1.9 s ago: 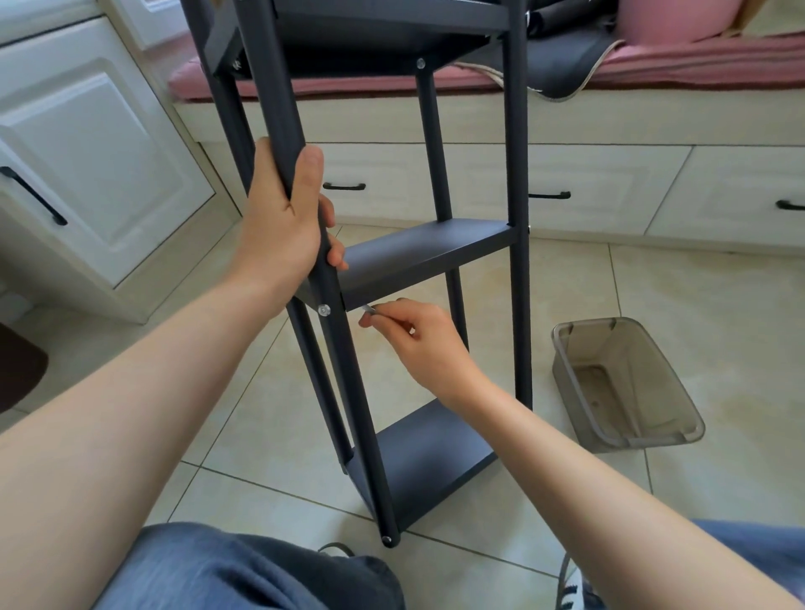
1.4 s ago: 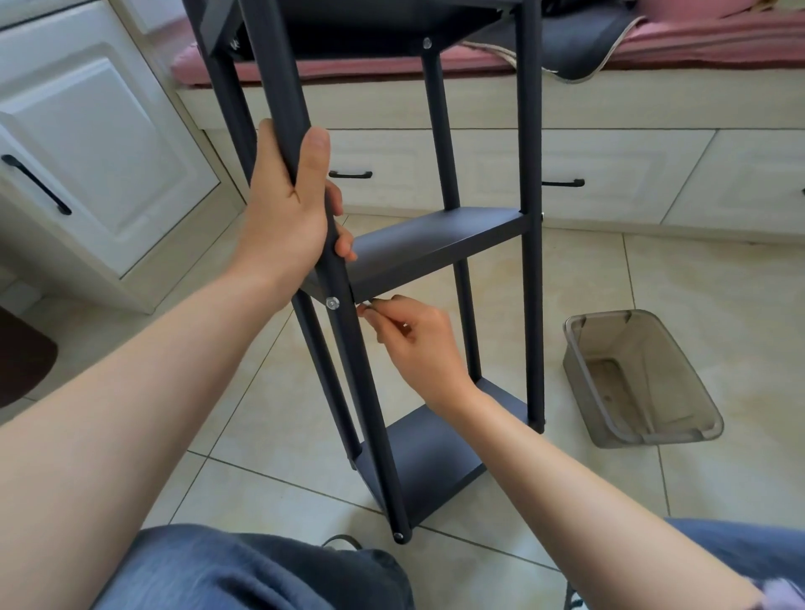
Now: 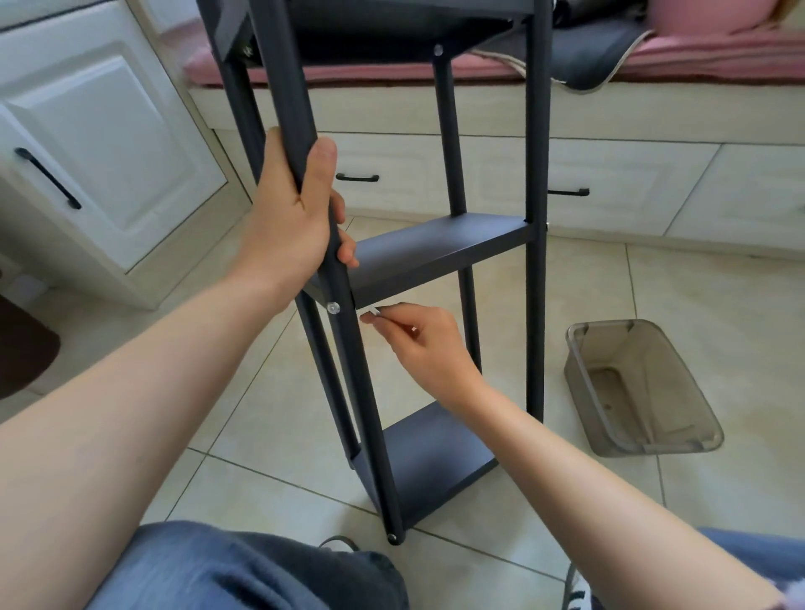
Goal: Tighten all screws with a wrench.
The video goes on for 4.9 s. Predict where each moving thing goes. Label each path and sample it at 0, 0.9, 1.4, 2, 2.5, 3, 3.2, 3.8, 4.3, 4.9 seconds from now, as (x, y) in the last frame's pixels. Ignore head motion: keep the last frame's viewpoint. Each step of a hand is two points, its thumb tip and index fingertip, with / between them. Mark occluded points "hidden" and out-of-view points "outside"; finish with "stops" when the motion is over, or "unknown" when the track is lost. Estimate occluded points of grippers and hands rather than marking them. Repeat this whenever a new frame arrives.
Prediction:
black three-tier shelf: (413, 254) (416, 256) (412, 257) (415, 254) (418, 250) (425, 257) (451, 253) (484, 262) (504, 251) (453, 256)
small silver wrench: (379, 313) (372, 310) (364, 309) (374, 319) (382, 328) (494, 242) hidden hidden hidden hidden
left hand: (331, 126)/(325, 151) (339, 132)/(334, 151) (332, 133)/(329, 149) (326, 133)/(328, 145) (341, 127)/(335, 145) (392, 137)/(373, 150) (442, 133)/(427, 137) (447, 105)/(445, 82) (435, 162)/(433, 178) (390, 167)/(379, 181)
right hand: (376, 316)/(363, 318) (369, 311)/(356, 313) (363, 306)/(357, 318) (346, 308)/(341, 322) (380, 344)/(372, 362) (502, 252)/(495, 285) (506, 240)/(485, 270) (580, 227)/(539, 225) (606, 206)/(599, 215) (563, 165)/(552, 174)

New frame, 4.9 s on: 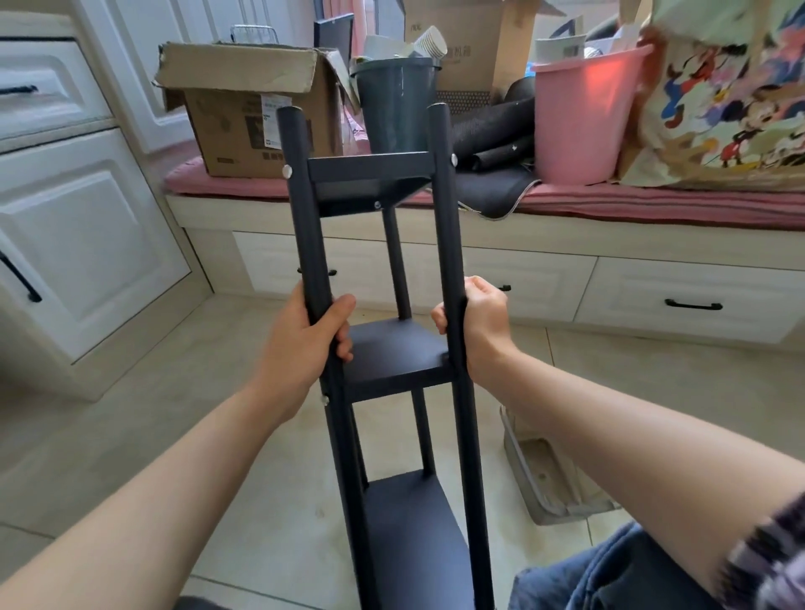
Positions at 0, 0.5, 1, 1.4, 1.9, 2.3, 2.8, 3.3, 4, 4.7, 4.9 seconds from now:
small silver wrench: hidden (488, 276) (423, 417) (378, 416) (372, 407) (366, 407) (361, 403) (368, 403) stops
left hand: (347, 295)/(338, 303) (349, 306)/(332, 305) (347, 309)/(332, 299) stops
right hand: (468, 290)/(459, 298) (490, 286)/(469, 294) (421, 429)/(426, 459) (390, 424)/(378, 437) (372, 411)/(367, 428) (366, 411)/(369, 441) (353, 408)/(371, 440) (351, 406)/(355, 432) (383, 415)/(373, 425) stops

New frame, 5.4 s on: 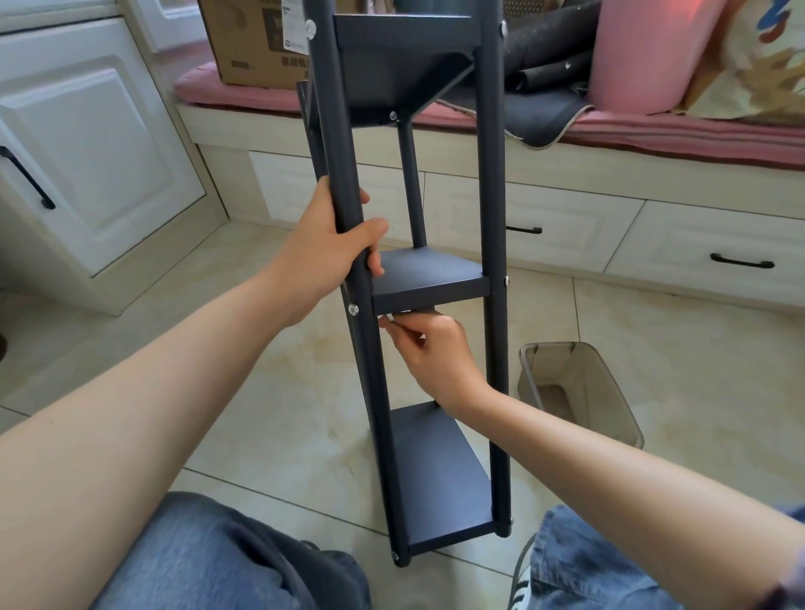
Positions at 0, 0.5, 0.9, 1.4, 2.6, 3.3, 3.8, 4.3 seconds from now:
small silver wrench: (390, 318) (394, 320) (396, 322) (400, 325) (384, 313) (418, 331) (445, 346) hidden
left hand: (382, 222)/(367, 202) (381, 223)/(367, 204) (381, 222)/(368, 204) (381, 226)/(368, 208) (379, 222)/(366, 202) (379, 216)/(366, 195) (378, 206)/(366, 207) (370, 187)/(366, 203)
right hand: (391, 322)/(379, 323) (376, 317)/(372, 333) (375, 315)/(374, 335) (410, 337)/(390, 343) (380, 316)/(367, 314) (374, 315)/(363, 329) (449, 370)/(459, 393) (550, 345)/(554, 358)

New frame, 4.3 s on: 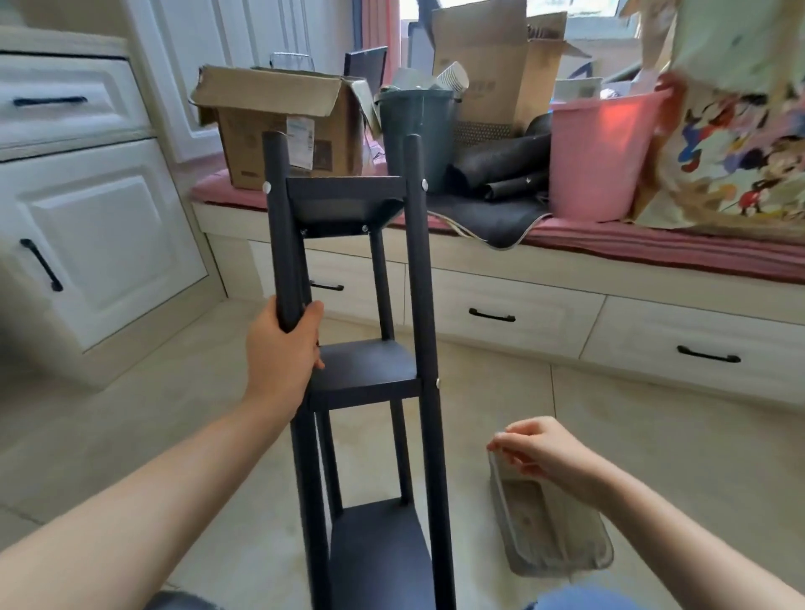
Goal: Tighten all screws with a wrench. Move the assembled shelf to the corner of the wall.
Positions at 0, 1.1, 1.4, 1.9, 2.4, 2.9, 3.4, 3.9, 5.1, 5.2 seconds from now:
black three-tier shelf: (358, 374) (367, 362) (368, 362) (368, 329) (361, 274) (365, 264) (359, 212) (367, 223) outside outside
left hand: (316, 300)/(314, 313) (324, 293)/(314, 315) (326, 295)/(318, 318) (348, 290)/(345, 307) (434, 321)/(418, 336) (433, 344)/(422, 342) (242, 201)/(246, 201) (295, 201)/(288, 215) outside outside
right hand: (492, 446)/(494, 461) (466, 335)/(453, 349) (400, 264)/(407, 279) (442, 245)/(409, 267) (465, 253)/(444, 264) (465, 254)/(452, 273) (464, 219)/(445, 229) (435, 236)/(436, 249) outside outside

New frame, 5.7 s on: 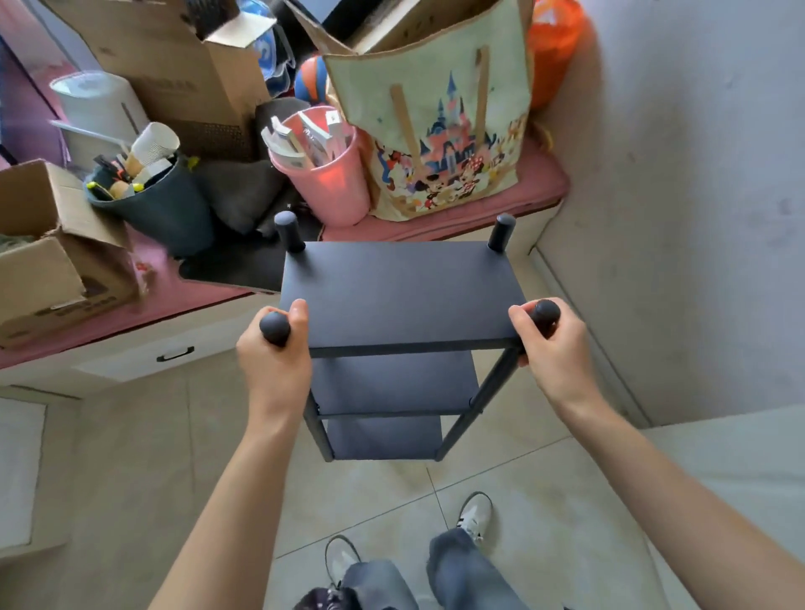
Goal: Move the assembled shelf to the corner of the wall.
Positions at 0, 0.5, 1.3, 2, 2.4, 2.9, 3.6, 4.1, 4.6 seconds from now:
black three-tier shelf: (396, 330) (590, 281) (620, 210) (586, 233) (584, 239) (581, 248) (576, 251) (597, 234) (595, 234)
left hand: (295, 302)/(290, 341) (500, 234)/(486, 275) (556, 185)/(553, 195) (541, 214)/(538, 210) (545, 220)/(538, 214) (536, 234)/(532, 228) (529, 235)/(524, 227) (560, 204)/(563, 196) (579, 233)/(543, 223)
right hand: (514, 306)/(520, 318) (703, 271)/(712, 280) (701, 223)/(703, 231) (635, 247)/(641, 246) (632, 264)/(644, 259) (623, 268)/(632, 277) (616, 279)/(619, 276) (621, 271)/(628, 270) (650, 251)/(664, 265)

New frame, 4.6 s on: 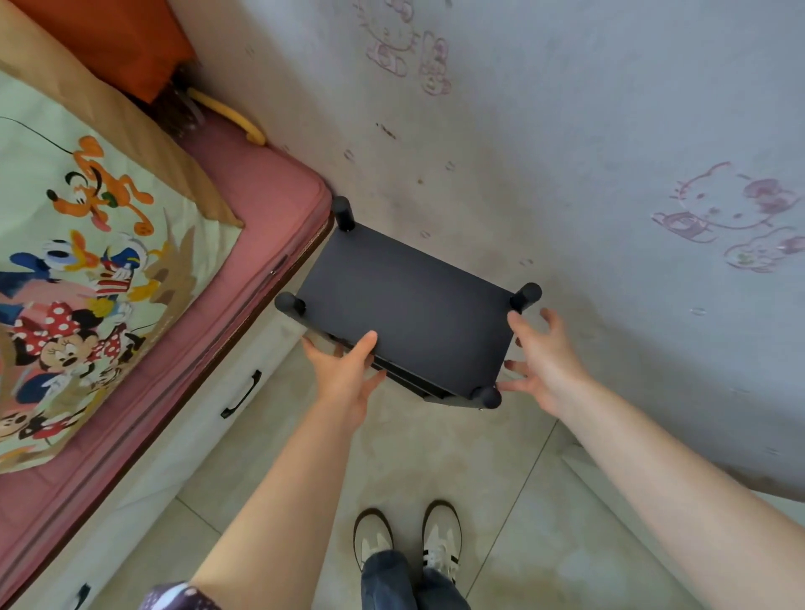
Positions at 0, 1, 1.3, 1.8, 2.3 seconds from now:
black three-tier shelf: (405, 314) (388, 268) (388, 263) (379, 260) (376, 258)
left hand: (377, 335)/(306, 331) (359, 287)/(311, 261) (357, 284)/(310, 254) (346, 281)/(313, 259) (344, 298)/(343, 292)
right hand: (510, 314)/(540, 309) (488, 256)/(492, 260) (486, 250)/(488, 257) (472, 236)/(481, 252) (470, 275)/(479, 274)

